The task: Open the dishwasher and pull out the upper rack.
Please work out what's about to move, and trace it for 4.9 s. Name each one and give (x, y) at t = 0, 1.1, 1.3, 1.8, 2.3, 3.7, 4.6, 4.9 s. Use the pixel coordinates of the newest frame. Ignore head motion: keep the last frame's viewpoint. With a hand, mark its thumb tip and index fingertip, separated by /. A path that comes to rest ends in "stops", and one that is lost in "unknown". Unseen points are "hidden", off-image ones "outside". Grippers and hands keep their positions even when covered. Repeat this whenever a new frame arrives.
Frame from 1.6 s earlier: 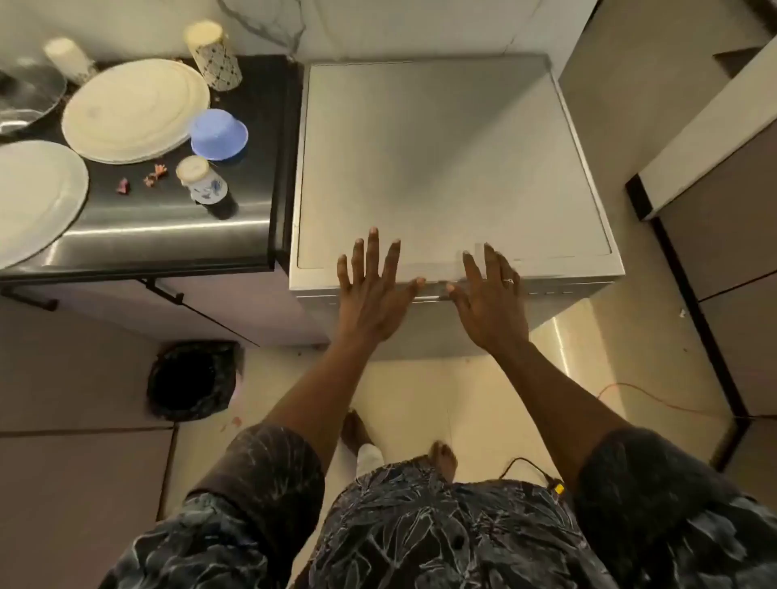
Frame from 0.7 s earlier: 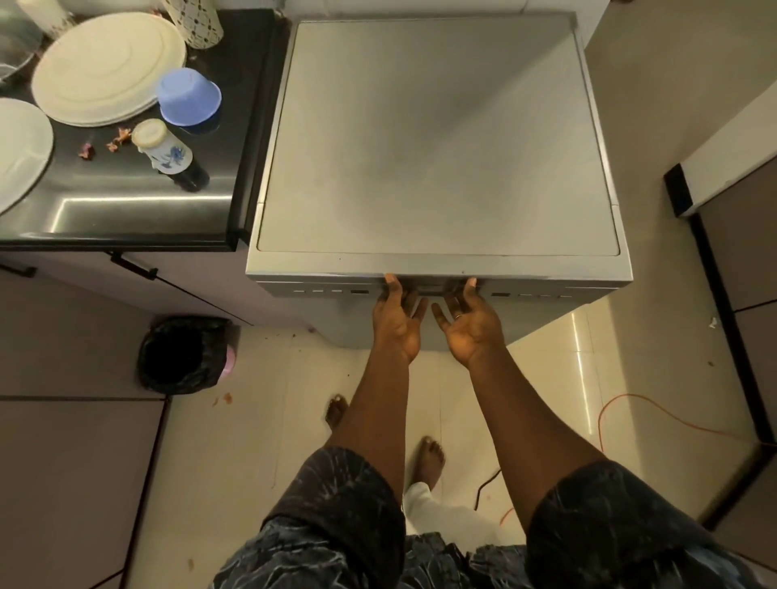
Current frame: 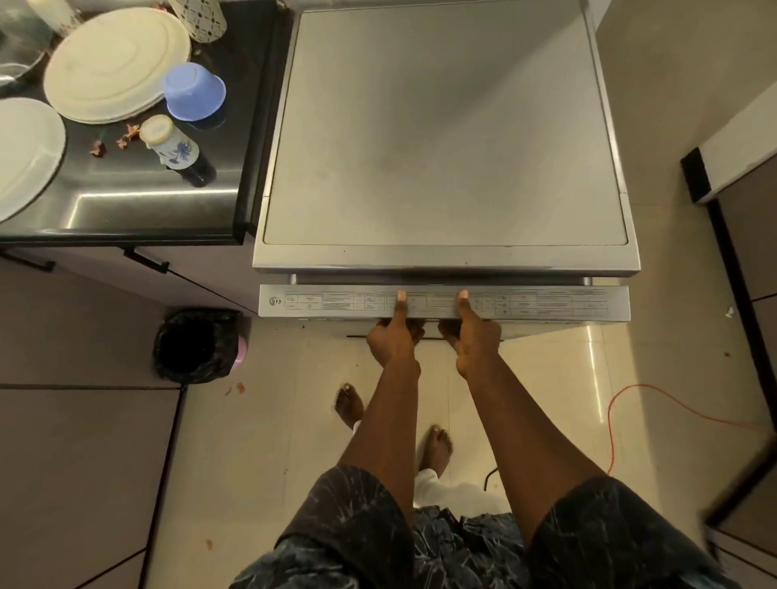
silver dishwasher door: (444, 311) (436, 371) (438, 394) (427, 432) (425, 429) (420, 427) (427, 430) (427, 430)
left hand: (407, 300)/(407, 313) (401, 417)/(397, 366) (393, 446)/(394, 399) (388, 529)/(394, 486) (403, 546)/(400, 507) (396, 533)/(399, 502) (388, 423)/(381, 389) (395, 349)/(387, 316)
right hand: (458, 297)/(466, 307) (452, 414)/(456, 364) (448, 451)/(452, 405) (435, 529)/(443, 489) (429, 551)/(436, 517) (426, 538)/(431, 507) (401, 410)/(412, 381) (424, 336)/(433, 303)

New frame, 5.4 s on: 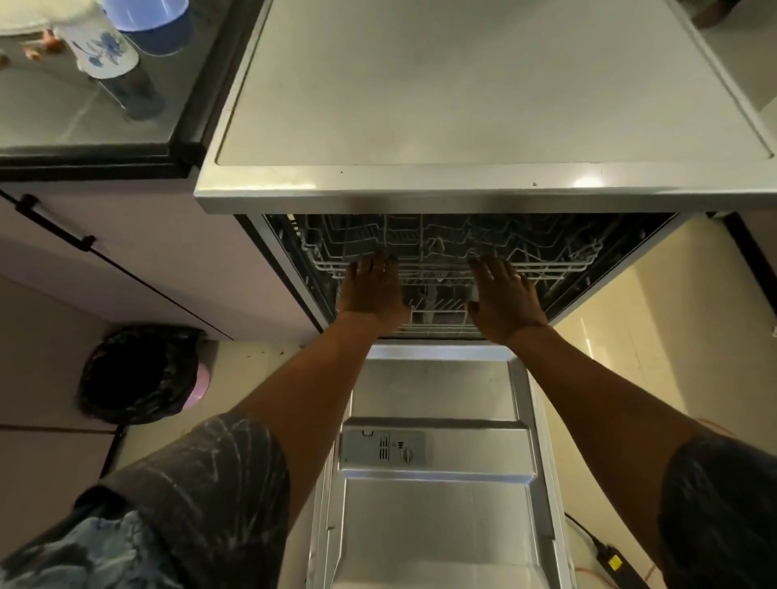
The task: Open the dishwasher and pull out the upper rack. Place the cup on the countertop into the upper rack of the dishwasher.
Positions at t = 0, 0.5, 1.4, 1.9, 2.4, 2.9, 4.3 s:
upper wire dishwasher rack: (443, 247) (456, 292) (460, 330) (466, 343) (461, 356) (453, 351) (453, 351)
left hand: (413, 302)/(396, 252) (413, 404)/(396, 355) (393, 514)/(378, 443) (362, 520)/(350, 461) (362, 554)/(343, 480) (282, 554)/(236, 439) outside
right hand: (466, 302)/(473, 257) (479, 402)/(491, 356) (485, 504)/(498, 444) (497, 534)/(500, 468) (488, 560)/(499, 488) (358, 525)/(375, 437) outside/(10, 3)

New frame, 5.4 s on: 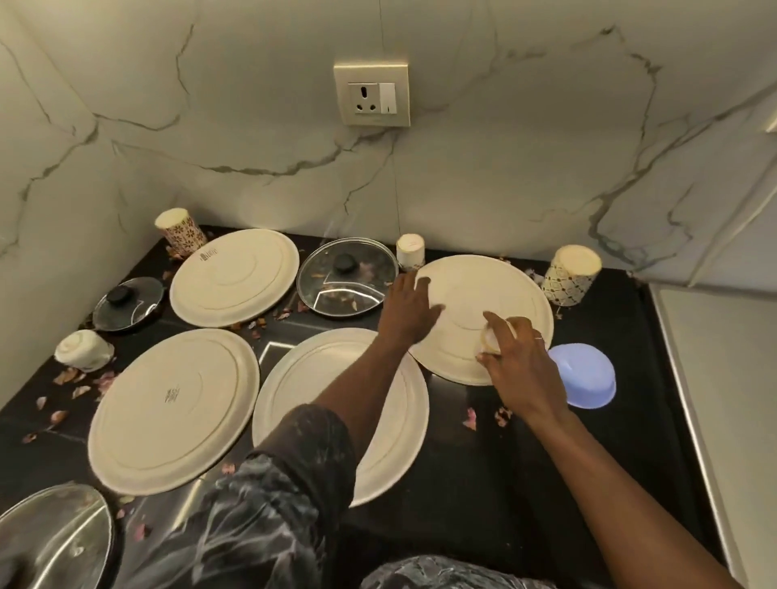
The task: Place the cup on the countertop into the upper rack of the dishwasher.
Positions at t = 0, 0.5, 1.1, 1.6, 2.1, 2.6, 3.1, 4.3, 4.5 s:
white cup with blue flowers: (500, 339) (484, 333) (572, 380) outside outside outside outside outside outside
small cream cup: (410, 251) (416, 245) (494, 310) outside outside outside outside outside outside
left hand: (441, 308)/(424, 283) (420, 260)/(411, 235) (500, 330)/(492, 284) outside outside outside outside outside outside
right hand: (483, 352)/(490, 313) (472, 343)/(478, 305) (562, 390)/(580, 352) outside outside outside outside outside outside

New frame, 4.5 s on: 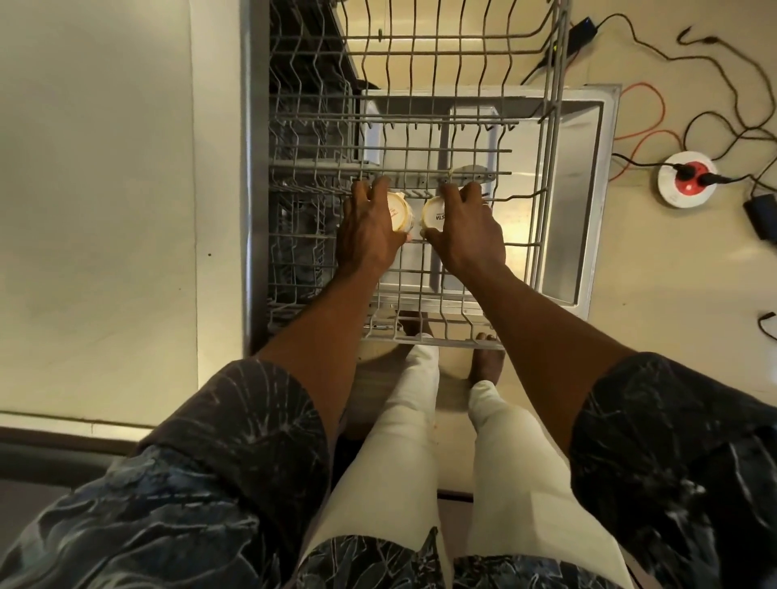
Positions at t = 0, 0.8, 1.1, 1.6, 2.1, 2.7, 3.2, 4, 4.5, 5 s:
left hand: (402, 238)/(384, 182) (402, 284)/(360, 235) (415, 365)/(353, 322) outside outside outside outside outside outside outside
right hand: (426, 233)/(445, 188) (439, 261)/(438, 216) (451, 336)/(433, 280) outside outside outside outside outside outside outside

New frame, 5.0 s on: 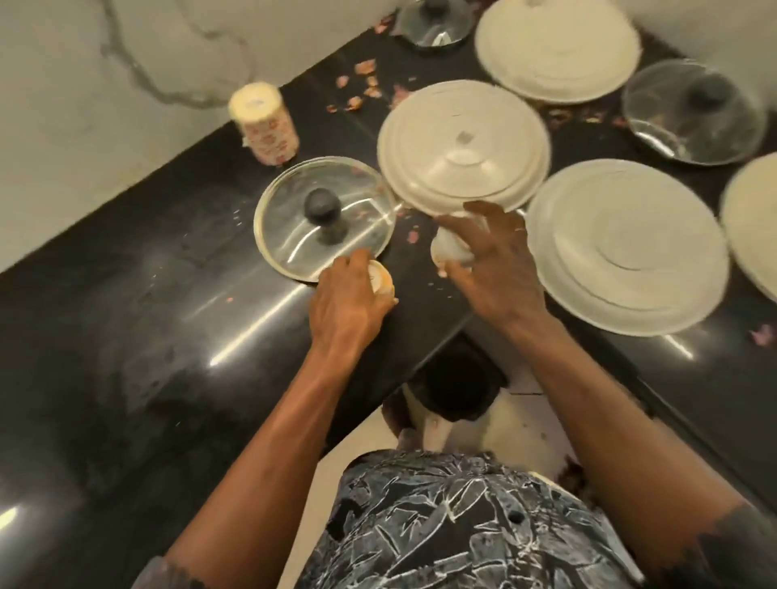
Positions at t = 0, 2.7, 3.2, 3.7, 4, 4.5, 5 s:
small white cup: (454, 244) outside outside stops
small orange and white cup: (375, 281) hidden outside stops
right hand: (448, 260)/(443, 218) outside outside outside outside outside outside

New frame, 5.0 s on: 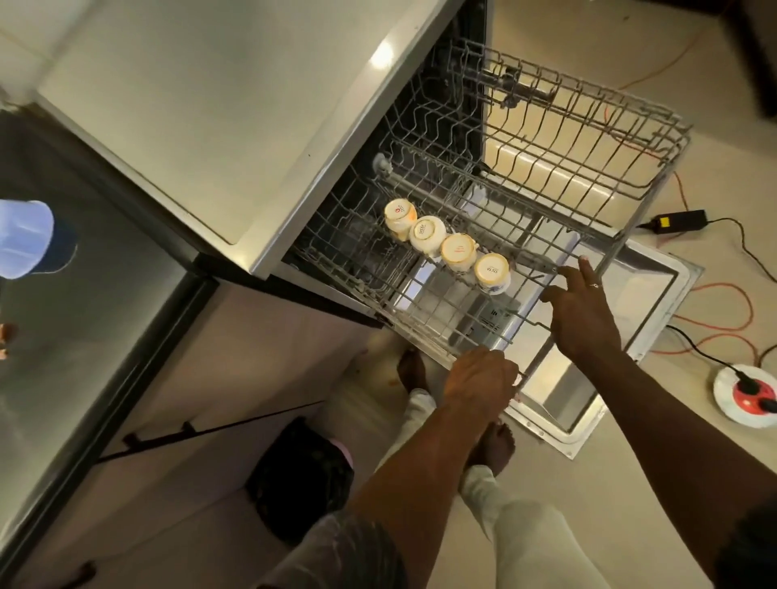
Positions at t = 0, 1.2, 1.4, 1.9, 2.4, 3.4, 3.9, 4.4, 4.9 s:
upper wire dishwasher rack: (492, 213) (396, 268) (396, 268) (396, 268) hidden hidden hidden hidden hidden
left hand: (510, 381)/(506, 372) outside outside outside outside outside outside outside outside
right hand: (562, 330)/(551, 304) outside outside outside outside outside outside outside outside

